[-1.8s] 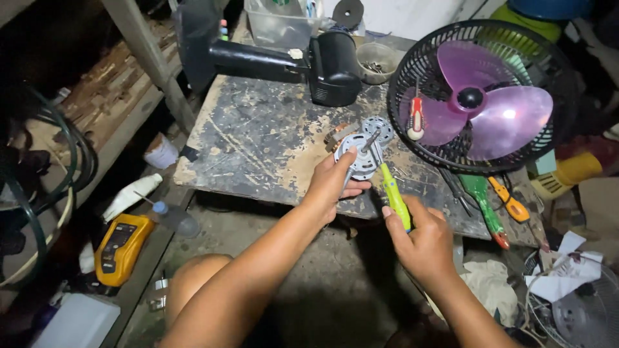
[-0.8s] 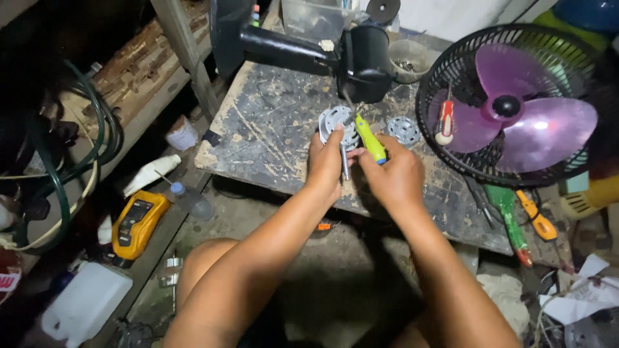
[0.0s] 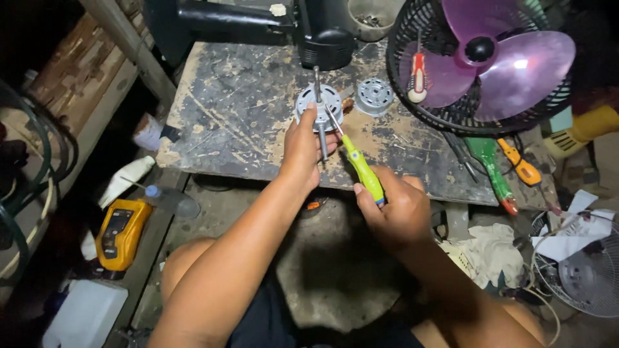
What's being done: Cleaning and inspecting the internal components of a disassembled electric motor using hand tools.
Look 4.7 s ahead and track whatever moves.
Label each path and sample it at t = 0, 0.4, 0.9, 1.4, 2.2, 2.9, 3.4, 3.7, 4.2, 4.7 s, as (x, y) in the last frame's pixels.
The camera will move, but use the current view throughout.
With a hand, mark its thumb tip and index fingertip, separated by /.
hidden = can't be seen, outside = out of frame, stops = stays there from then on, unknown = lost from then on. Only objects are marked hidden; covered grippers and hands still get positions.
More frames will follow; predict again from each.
lime green screwdriver: (360, 163) (361, 167) (363, 174) (368, 177) (365, 182) (370, 170) (381, 158) (385, 159) (476, 126) (488, 153)
silver motor housing with rotor shaft: (319, 107) (323, 107) (333, 116) (335, 117) (337, 118) (334, 118) (335, 121) (330, 120) (331, 124) (334, 117)
left hand: (312, 106)/(316, 115) (317, 108)/(319, 113) (327, 109)/(331, 120) (330, 112)/(331, 124) (332, 114)/(332, 125) (329, 114)/(330, 125) (330, 117)/(327, 129) (322, 115)/(324, 126) (323, 121)/(327, 122) (328, 112)/(330, 115)
right hand: (359, 189)/(367, 175) (362, 195)/(371, 182) (365, 200)/(372, 187) (372, 205)/(378, 198) (365, 212)/(374, 202) (374, 198)/(382, 183) (389, 183)/(396, 167) (399, 183)/(403, 165) (482, 142)/(494, 133) (491, 168)/(508, 161)

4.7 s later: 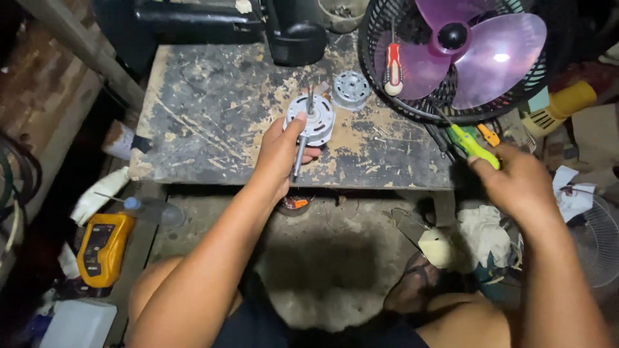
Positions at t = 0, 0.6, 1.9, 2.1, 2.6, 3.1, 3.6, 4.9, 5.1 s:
lime green screwdriver: (469, 143) (375, 170) (365, 166) (366, 166) (371, 168) (385, 159) (382, 163) (383, 157) (391, 147)
silver motor housing with rotor shaft: (310, 119) (322, 121) (312, 123) (311, 123) (316, 126) (317, 129) (322, 133) (316, 125) (314, 121)
left hand: (303, 115)/(307, 116) (318, 115)/(318, 119) (304, 114)/(304, 124) (307, 116)/(307, 123) (312, 118)/(309, 121) (311, 122)/(310, 126) (316, 127)/(316, 129) (314, 135)/(298, 114) (313, 134)/(298, 111)
right hand: (473, 159)/(489, 149) (386, 193)/(400, 189) (382, 195)/(384, 179) (383, 193)/(385, 178) (383, 192)/(385, 178) (392, 183)/(400, 171) (393, 187)/(395, 169) (394, 178)/(400, 161) (400, 168)/(407, 148)

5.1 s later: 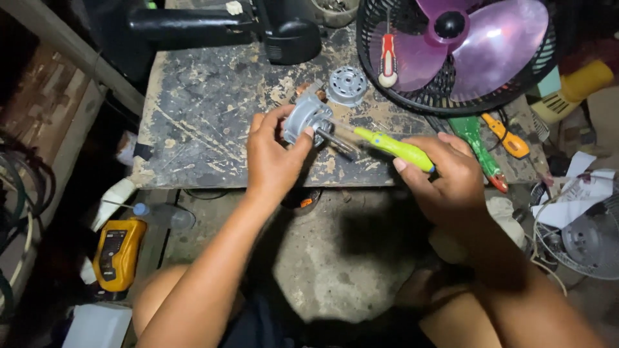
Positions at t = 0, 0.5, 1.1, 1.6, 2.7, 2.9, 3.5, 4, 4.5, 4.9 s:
lime green screwdriver: (386, 143) (373, 148) (372, 149) (406, 148) (375, 161) (368, 155) (358, 156) stops
silver motor housing with rotor shaft: (307, 121) (310, 129) (319, 135) (313, 132) (322, 142) (314, 142) stops
left hand: (307, 134)/(291, 111) (311, 140)/(304, 117) (322, 146)/(314, 122) (315, 140)/(307, 116) (329, 154)/(320, 130) (323, 152)/(316, 128) (317, 153)/(311, 131) (320, 156)/(313, 131) (312, 162)/(303, 133) (305, 154)/(301, 142)
right hand: (396, 163)/(403, 143) (380, 171)/(385, 153) (390, 173)/(396, 156) (418, 167)/(423, 151) (386, 181)/(392, 168) (377, 176)/(383, 164) (366, 178)/(372, 166) (373, 179)/(380, 166) (374, 178)/(380, 167) (369, 178)/(373, 162)

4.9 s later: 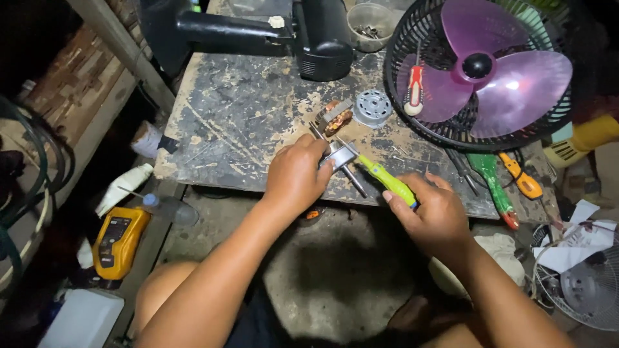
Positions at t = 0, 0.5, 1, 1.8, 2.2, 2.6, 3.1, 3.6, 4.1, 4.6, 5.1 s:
lime green screwdriver: (379, 174) (385, 174) (382, 177) (380, 173) (388, 162) (385, 161) (388, 151) (342, 133) (311, 130) (314, 128) (314, 121)
silver motor housing with rotor shaft: (339, 158) (340, 158) (342, 158) (342, 159) (346, 158) (346, 156) (346, 159) (306, 132) (281, 122) stops
left hand: (328, 167)/(326, 155) (327, 164)/(326, 158) (327, 162)/(328, 159) (331, 162)/(332, 161) (333, 159)/(336, 158) (338, 161)/(335, 162) (344, 153)/(339, 156) (298, 121)/(295, 128) (283, 115)/(280, 125) (284, 118)/(280, 124) (280, 128)/(280, 124)
right hand: (388, 199)/(394, 184) (396, 197)/(402, 184) (390, 200)/(397, 187) (389, 196)/(393, 183) (396, 183)/(401, 166) (394, 177)/(396, 165) (395, 174)/(400, 160) (345, 155)/(353, 143) (317, 149)/(322, 137) (321, 150)/(326, 136) (321, 136)/(330, 127)

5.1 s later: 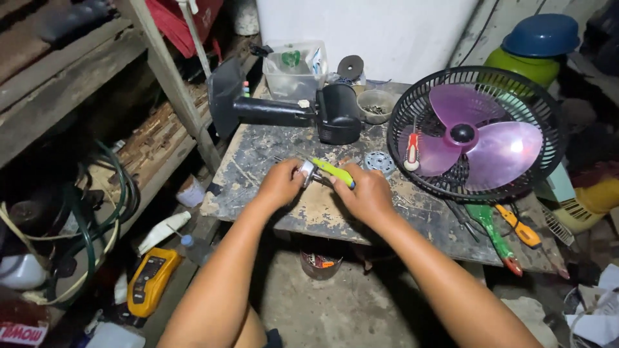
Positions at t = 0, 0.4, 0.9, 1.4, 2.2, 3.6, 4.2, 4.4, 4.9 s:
lime green screwdriver: (329, 169) (332, 171) (331, 159) (332, 166) (335, 164) (345, 165) (376, 147) (363, 150) (338, 167)
right hand: (334, 181)/(341, 174) (340, 183)/(343, 175) (338, 176)/(342, 166) (339, 179)/(343, 168) (344, 175)/(345, 165) (354, 175)/(355, 166) (386, 157)/(386, 147) (369, 162)/(370, 151) (346, 177)/(350, 165)

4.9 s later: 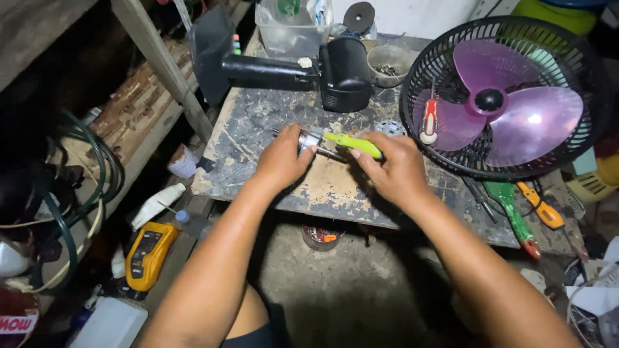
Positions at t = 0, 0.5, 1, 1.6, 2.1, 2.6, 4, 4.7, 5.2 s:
lime green screwdriver: (348, 142) (346, 138) (350, 132) (348, 136) (346, 134) (344, 137) (343, 137) (338, 139) (334, 140)
silver motor housing with rotor shaft: (309, 141) (309, 143) (314, 143) (308, 147) (309, 146) (309, 148) (305, 148) stops
left hand: (315, 150)/(303, 134) (315, 152)/(294, 115) (319, 152)/(308, 131) (345, 170)/(337, 156) (346, 165)/(336, 150) (342, 165)/(334, 160) (342, 170)/(329, 160) (347, 155)/(340, 154) (354, 149)/(347, 150)
right hand: (357, 154)/(362, 140) (353, 150)/(354, 137) (358, 146)/(362, 131) (354, 147)/(357, 133) (353, 146)/(355, 131) (353, 148)/(355, 133) (350, 148)/(354, 135) (347, 149)/(350, 135) (341, 149)/(344, 135)

